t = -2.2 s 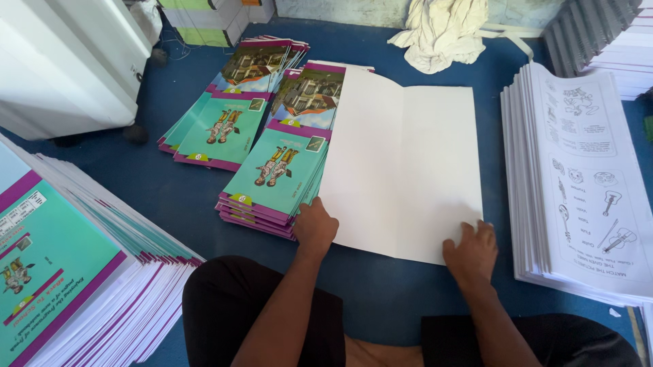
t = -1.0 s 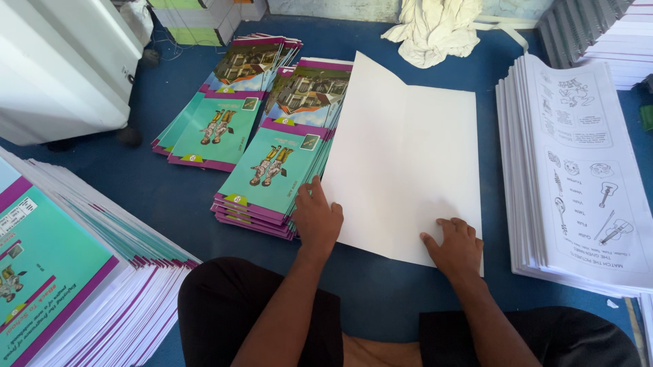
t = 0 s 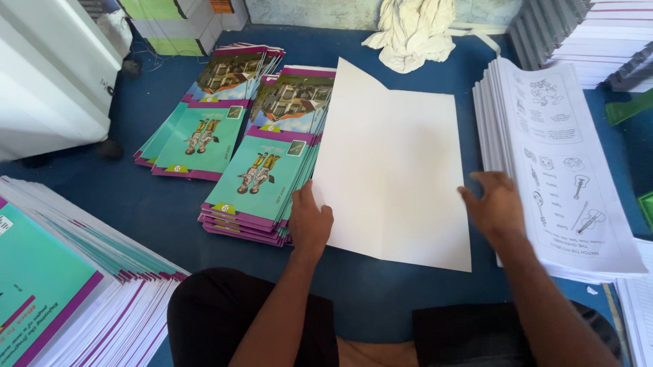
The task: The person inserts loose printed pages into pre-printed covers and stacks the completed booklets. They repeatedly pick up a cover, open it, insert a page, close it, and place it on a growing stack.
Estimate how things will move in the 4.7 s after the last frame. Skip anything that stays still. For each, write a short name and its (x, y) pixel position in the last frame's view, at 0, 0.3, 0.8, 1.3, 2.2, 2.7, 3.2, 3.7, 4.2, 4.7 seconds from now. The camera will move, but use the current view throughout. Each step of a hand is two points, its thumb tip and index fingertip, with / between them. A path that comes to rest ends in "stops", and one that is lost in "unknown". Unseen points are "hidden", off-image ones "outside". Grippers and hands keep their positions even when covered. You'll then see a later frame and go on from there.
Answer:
teal and purple printed cover: (388, 173) (386, 174) (387, 172) (386, 173) (389, 172) (389, 172) (389, 171) (380, 170) (358, 162) (355, 166)
folded white illustrated pages: (561, 168) (561, 168) (561, 159) (553, 163) (535, 171) (535, 171) (533, 168) (500, 151) (424, 169) (409, 168)
left hand: (323, 208)/(306, 182) (324, 208)/(307, 183) (324, 207)/(307, 181) (324, 206)/(296, 179) (320, 201)/(292, 185) (321, 200)/(304, 186) (321, 195)/(315, 183) (322, 189)/(318, 175) (327, 185)/(323, 171) (339, 186)/(338, 170)
right hand: (460, 193)/(475, 178) (507, 193)/(525, 177) (529, 196)/(537, 187) (514, 192)/(522, 193) (538, 216)/(567, 223) (545, 214)/(570, 222) (555, 205)/(558, 210) (524, 189)/(531, 185) (449, 203)/(452, 199) (434, 197)/(436, 191)

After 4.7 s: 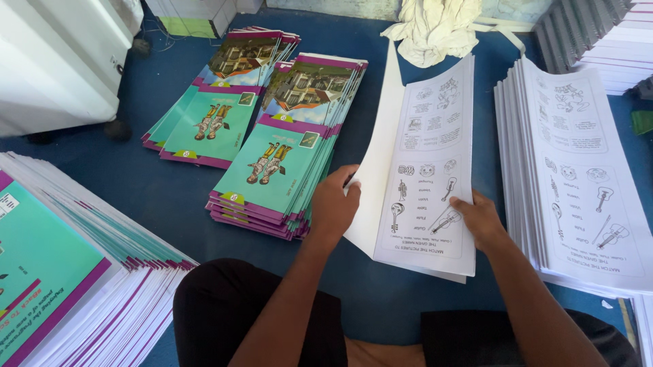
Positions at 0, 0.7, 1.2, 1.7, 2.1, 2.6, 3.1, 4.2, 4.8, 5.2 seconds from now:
teal and purple printed cover: (375, 163) (398, 154) (424, 158) (433, 169) (431, 171) (428, 173) (419, 174) (433, 159) (442, 130) (456, 121)
folded white illustrated pages: (431, 168) (433, 174) (464, 184) (443, 276) (442, 277) (435, 278) (432, 276) hidden hidden hidden
left hand: (358, 182)/(357, 166) (394, 213)/(393, 193) (400, 218)/(402, 224) (402, 234)/(397, 233) (400, 250)/(395, 232) (377, 219)/(368, 203) (375, 215)/(380, 210) (383, 208)/(387, 204) (393, 105)/(396, 94) (404, 114)/(409, 97)
right hand: (453, 199)/(454, 193) (450, 201)/(450, 197) (452, 206)/(452, 200) (462, 201)/(456, 201) (452, 208)/(455, 211) (454, 215)/(458, 212) (446, 214)/(447, 214) (460, 190)/(461, 178) (469, 185)/(466, 170) (507, 124)/(520, 92)

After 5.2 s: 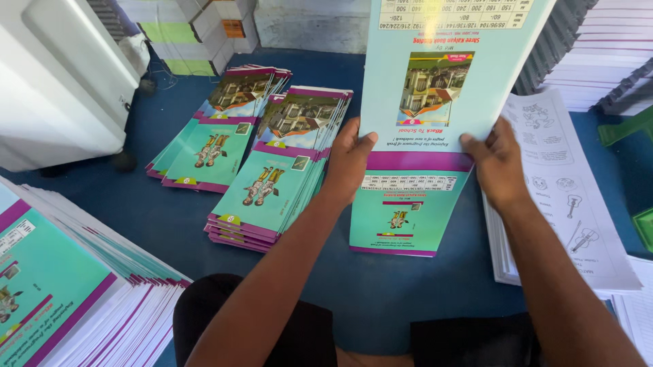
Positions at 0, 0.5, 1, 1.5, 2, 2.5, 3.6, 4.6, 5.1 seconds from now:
teal and purple printed cover: (420, 138) (421, 136) (424, 138) (422, 134) (416, 135) (413, 137) (257, 141) outside outside
left hand: (375, 134)/(378, 119) (379, 137)/(378, 120) (389, 145)/(389, 131) (385, 141)/(376, 118) (384, 141)/(385, 128) (378, 135)/(381, 122) (211, 105)/(207, 104) outside outside
right hand: (464, 139)/(472, 111) (466, 133)/(476, 91) (472, 139)/(466, 119) (461, 140)/(464, 118) (457, 139)/(461, 115) (438, 167)/(443, 145) (337, 208)/(328, 182) (61, 257)/(66, 238) (4, 281)/(18, 262)

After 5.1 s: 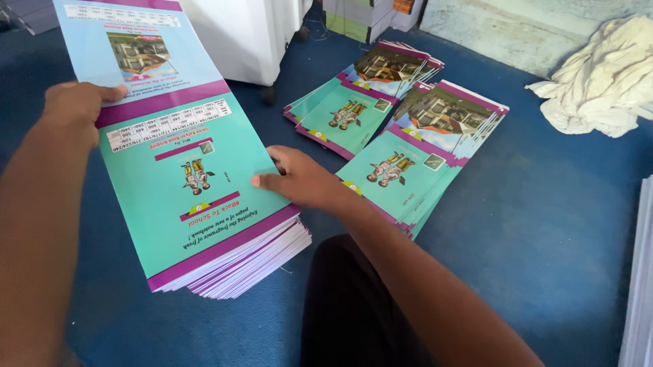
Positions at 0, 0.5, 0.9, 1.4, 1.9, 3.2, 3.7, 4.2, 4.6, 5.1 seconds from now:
teal and purple printed cover: (171, 124) (173, 135) (176, 140) (184, 144) (177, 142) (174, 141) (175, 141) (174, 139) (232, 178) (232, 178)
left hand: (120, 90)/(101, 89) (126, 103)/(116, 101) (131, 112)/(118, 114) (137, 118)/(119, 112) (135, 141)/(133, 138) (132, 144)/(133, 141) (131, 144)/(135, 140) (141, 145)/(98, 132) (197, 113)/(177, 84) (375, 121)/(374, 94)
right hand: (253, 180)/(252, 167) (251, 183)/(258, 170) (249, 186)/(262, 170) (253, 187)/(255, 154) (252, 190)/(249, 165) (276, 243)/(261, 173) (258, 195)/(268, 169) (268, 182)/(274, 165) (343, 164)/(342, 163) (441, 192)/(436, 192)

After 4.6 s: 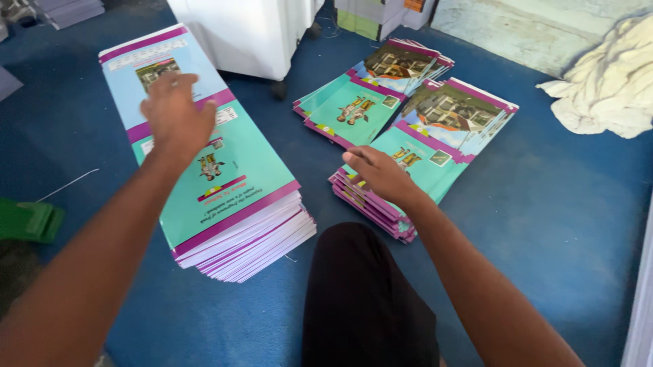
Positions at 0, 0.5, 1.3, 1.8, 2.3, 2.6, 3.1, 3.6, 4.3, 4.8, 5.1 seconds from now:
teal and purple printed cover: (423, 141) (423, 141) (423, 141) (423, 141) (423, 141) (428, 148) (442, 154) (562, 160) (541, 225) (550, 230) (550, 229)
left hand: (212, 105)/(195, 78) (378, 114)/(377, 88) (436, 208)/(431, 185) (436, 214)/(424, 182) (436, 215)/(430, 188) (433, 212)/(433, 196) (454, 210)/(458, 193) (531, 207)/(537, 184) (506, 240)/(498, 223) (507, 276)/(503, 245) (514, 278)/(512, 254)
right hand: (347, 154)/(347, 154) (441, 183)/(437, 184) (549, 271)/(544, 264) (553, 283)/(555, 277) (552, 281)/(556, 276) (553, 279)/(557, 275) (553, 280)/(556, 274) (554, 279)/(555, 272) (569, 289)/(571, 285) (576, 300)/(599, 297) (575, 297)/(603, 296)

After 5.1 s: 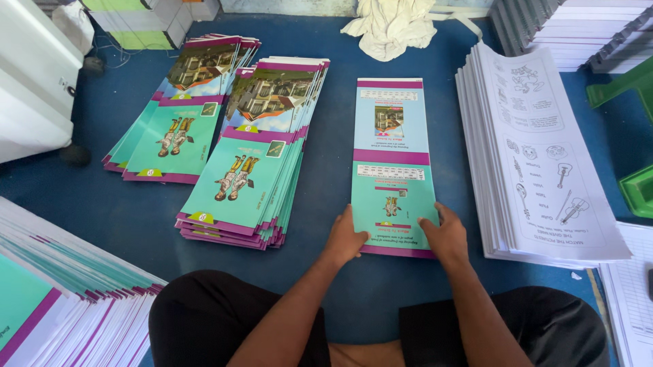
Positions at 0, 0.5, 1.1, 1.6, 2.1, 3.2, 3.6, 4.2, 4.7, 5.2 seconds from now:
teal and purple printed cover: (391, 163) (390, 162) (390, 157) (393, 156) (395, 158) (369, 159) (371, 160) (374, 158) stops
left hand: (368, 233)/(360, 210) (383, 259)/(360, 210) (381, 239)/(372, 219) (369, 214)/(369, 213) (355, 203)/(354, 203) (296, 208)/(285, 184) (299, 208)/(285, 186) (306, 203)/(290, 178) stops
right hand: (420, 219)/(440, 204) (430, 213)/(451, 199) (444, 204)/(448, 202) (444, 207)/(438, 204) (440, 217)/(439, 205) (454, 224)/(449, 214) (455, 226)/(453, 214) (461, 195)/(473, 185) (506, 180)/(519, 174) (513, 180)/(524, 173)

